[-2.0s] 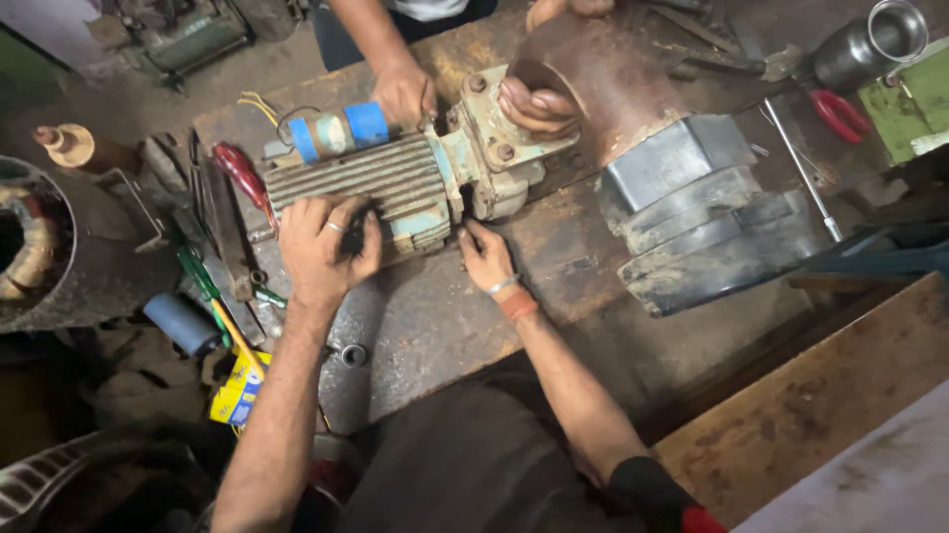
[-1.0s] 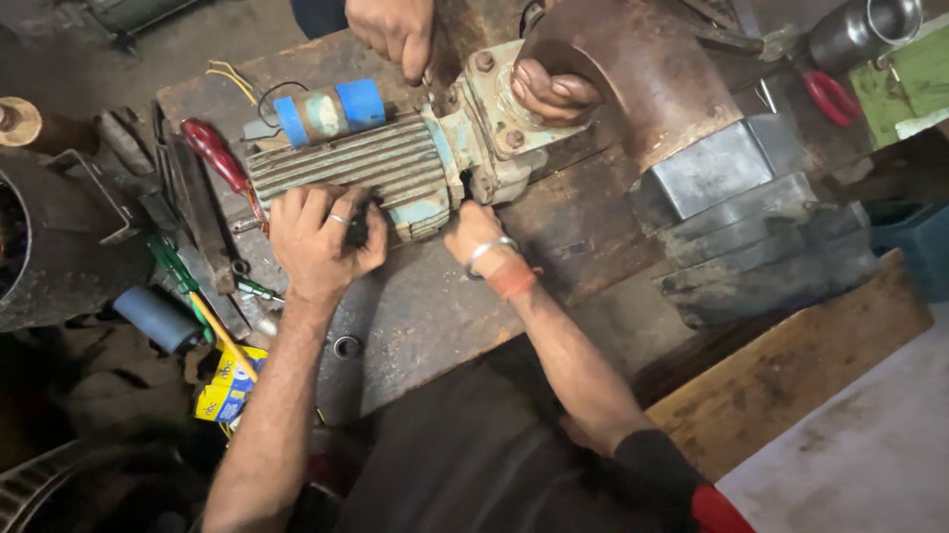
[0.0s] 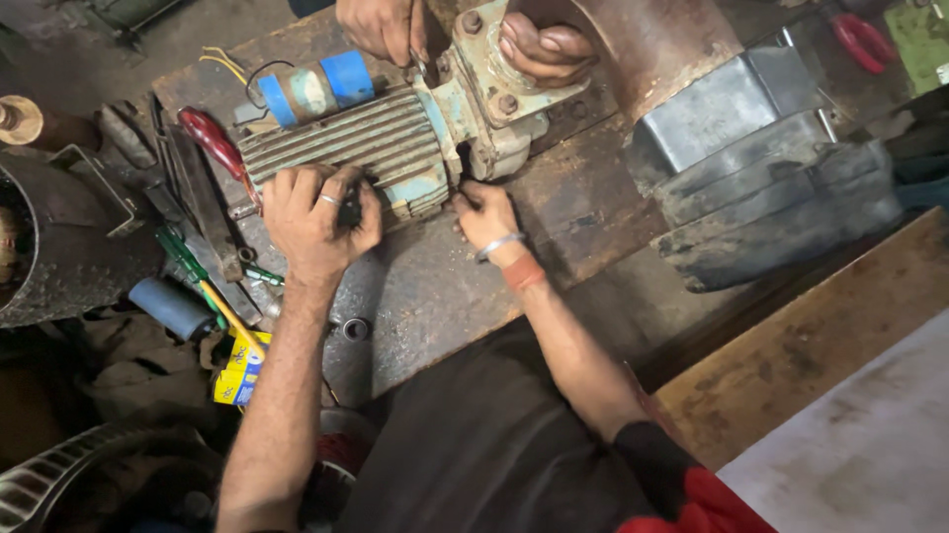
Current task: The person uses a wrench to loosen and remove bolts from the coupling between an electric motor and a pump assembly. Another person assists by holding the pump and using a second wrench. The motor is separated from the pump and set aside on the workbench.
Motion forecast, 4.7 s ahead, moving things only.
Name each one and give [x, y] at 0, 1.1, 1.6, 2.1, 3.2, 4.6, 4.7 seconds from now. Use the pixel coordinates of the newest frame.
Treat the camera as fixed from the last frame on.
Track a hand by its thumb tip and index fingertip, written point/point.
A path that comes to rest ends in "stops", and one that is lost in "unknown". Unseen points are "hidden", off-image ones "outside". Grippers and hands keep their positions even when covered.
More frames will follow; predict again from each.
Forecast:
small steel wrench: [457, 197] [469, 198] [464, 208] [473, 219] [468, 202] hidden hidden
left hand: [365, 187]/[356, 168] [363, 185]/[355, 166] [372, 195]/[359, 188] [360, 210]/[353, 206] [352, 211]/[348, 214] [341, 212]/[334, 213] [339, 212]/[334, 214]
right hand: [459, 200]/[456, 197] [473, 207]/[466, 194] [465, 222]/[464, 192] [472, 210]/[471, 189] [461, 212]/[458, 210] [465, 222]/[476, 208] [472, 218]/[474, 205]

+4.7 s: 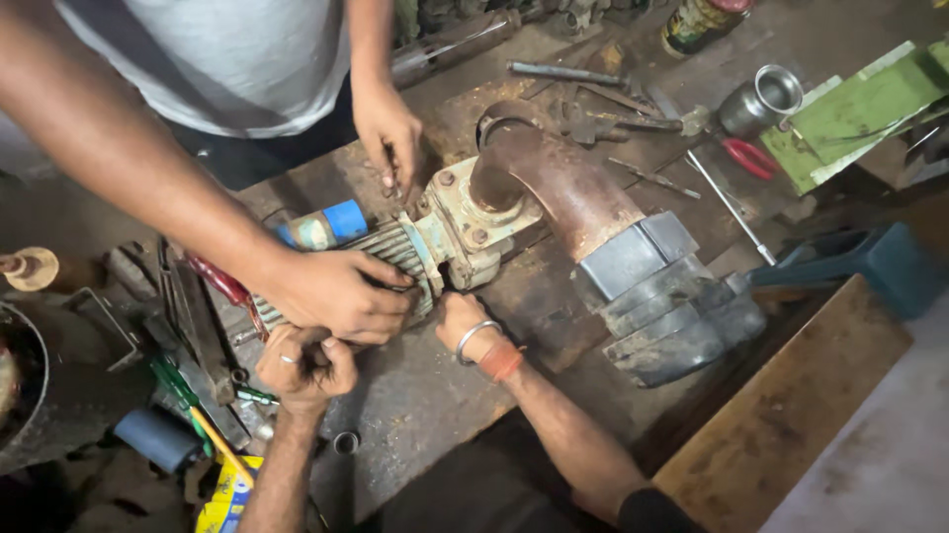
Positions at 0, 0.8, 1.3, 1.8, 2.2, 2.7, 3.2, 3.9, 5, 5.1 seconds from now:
small steel wrench: hidden [442, 305] [445, 302] [452, 311] [450, 313] [456, 329] [452, 317] hidden [455, 311] [455, 311]
left hand: [327, 331]/[323, 333] [325, 333]/[320, 338] [328, 333]/[323, 337] [335, 332]/[332, 332] [339, 340]/[333, 340] stops
right hand: [444, 320]/[446, 307] [440, 307]/[438, 316] [438, 304]/[437, 310] [462, 306]/[460, 312] [461, 305]/[467, 313] [450, 315]/[441, 303] [447, 317]/[443, 306] [451, 323]/[450, 308] stops

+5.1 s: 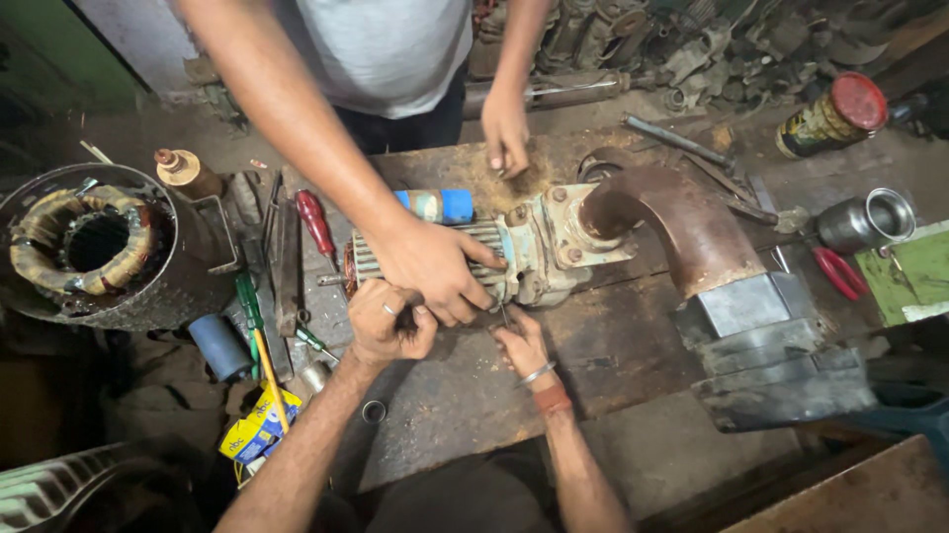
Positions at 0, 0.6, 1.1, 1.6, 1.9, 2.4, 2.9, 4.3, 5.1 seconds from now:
small steel wrench: [506, 317] [500, 322] [515, 338] [513, 324] [504, 327] [499, 318] [500, 320] [505, 319] [505, 327]
right hand: [495, 328]/[497, 311] [509, 315]/[513, 329] [516, 313]/[516, 316] [521, 324]/[519, 344] [510, 319]/[510, 336] [492, 321]/[499, 305] [501, 321]/[500, 310] [499, 315]/[490, 321] [499, 334]/[497, 325]

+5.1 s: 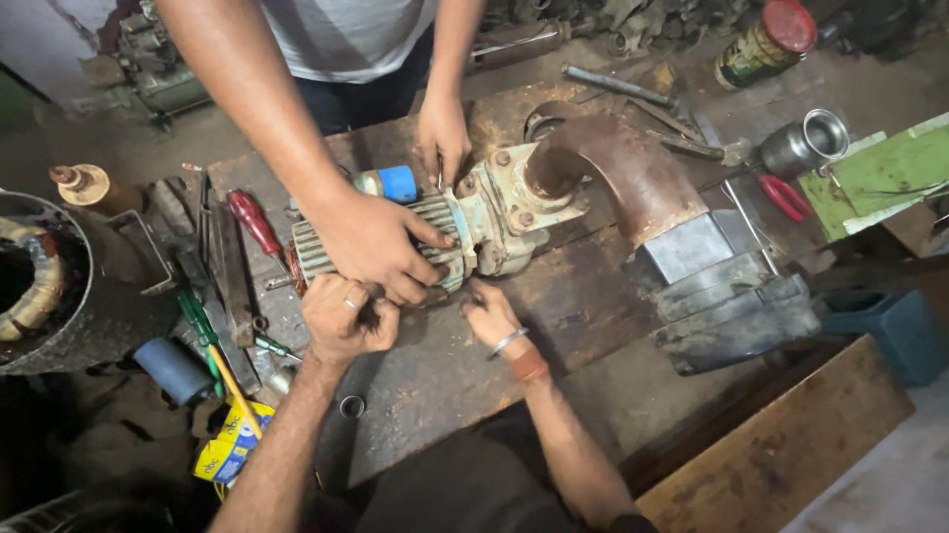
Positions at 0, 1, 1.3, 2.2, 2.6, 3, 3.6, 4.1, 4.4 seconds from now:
right hand: [466, 304]/[463, 295] [463, 294]/[458, 284] [463, 293]/[459, 287] [474, 279]/[473, 288] [482, 289]/[490, 302] [467, 306]/[468, 276] [461, 307]/[463, 285] [460, 299]/[458, 290] [456, 309]/[467, 294]

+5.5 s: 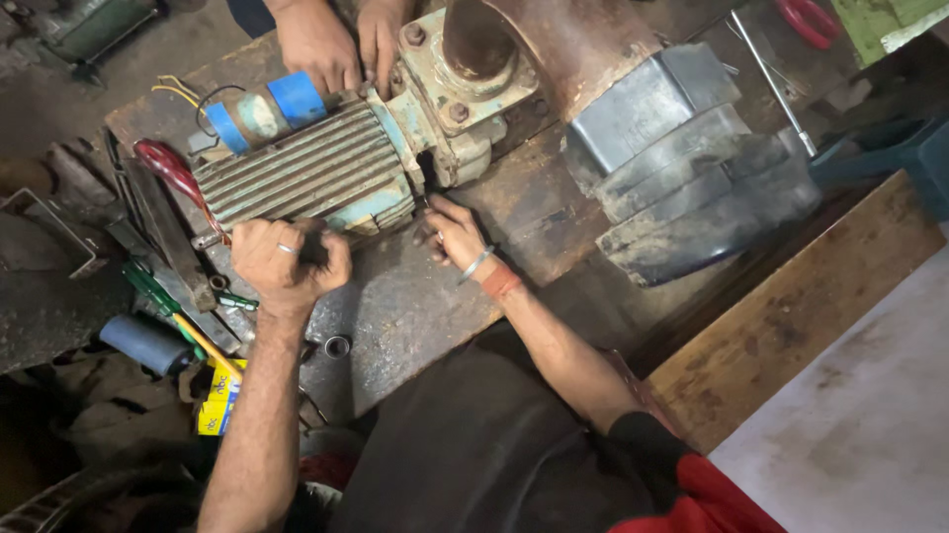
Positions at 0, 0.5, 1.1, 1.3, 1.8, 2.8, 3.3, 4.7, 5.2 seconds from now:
small steel wrench: [427, 209] [431, 208] [434, 215] [443, 219] [446, 233] [444, 219] [457, 213] [431, 214] [430, 217]
left hand: [324, 232]/[313, 237] [326, 233]/[318, 238] [323, 228]/[315, 230] [316, 222]/[301, 215] [314, 211]/[303, 188] [330, 213]/[294, 174] stops
right hand: [427, 217]/[421, 203] [425, 215]/[423, 205] [435, 214]/[436, 207] [441, 200]/[441, 209] [436, 205]/[439, 216] [443, 204]/[438, 210] [451, 192]/[448, 205] [425, 216]/[421, 214] [430, 229]/[426, 208]

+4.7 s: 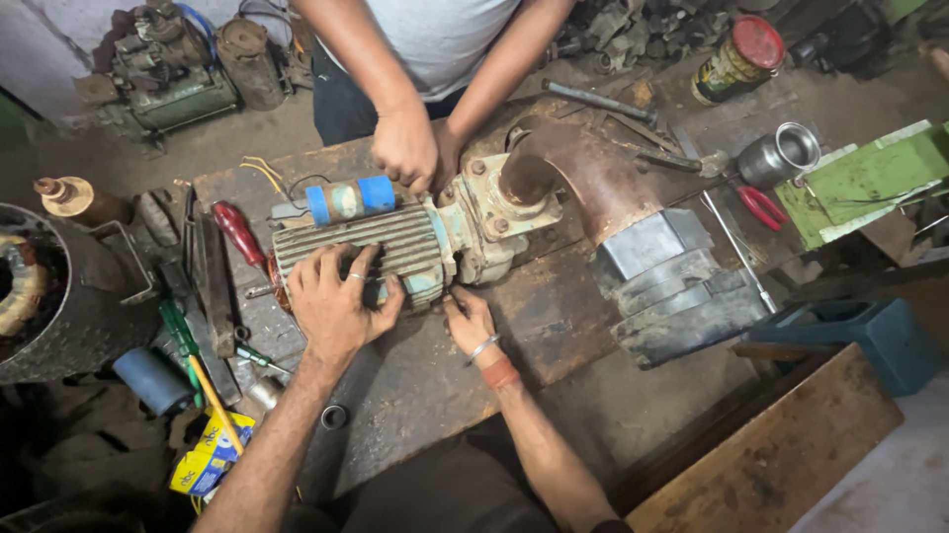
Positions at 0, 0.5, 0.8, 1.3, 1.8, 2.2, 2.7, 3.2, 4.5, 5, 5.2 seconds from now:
right hand: [446, 298]/[442, 296] [450, 309]/[449, 291] [449, 312]/[450, 300] [450, 313]/[451, 295] [444, 309]/[447, 296] [443, 307]/[445, 295] [446, 297]/[441, 294] [446, 297]/[442, 306] [456, 307]/[454, 302] [443, 318]/[444, 301] [450, 300]/[451, 305]

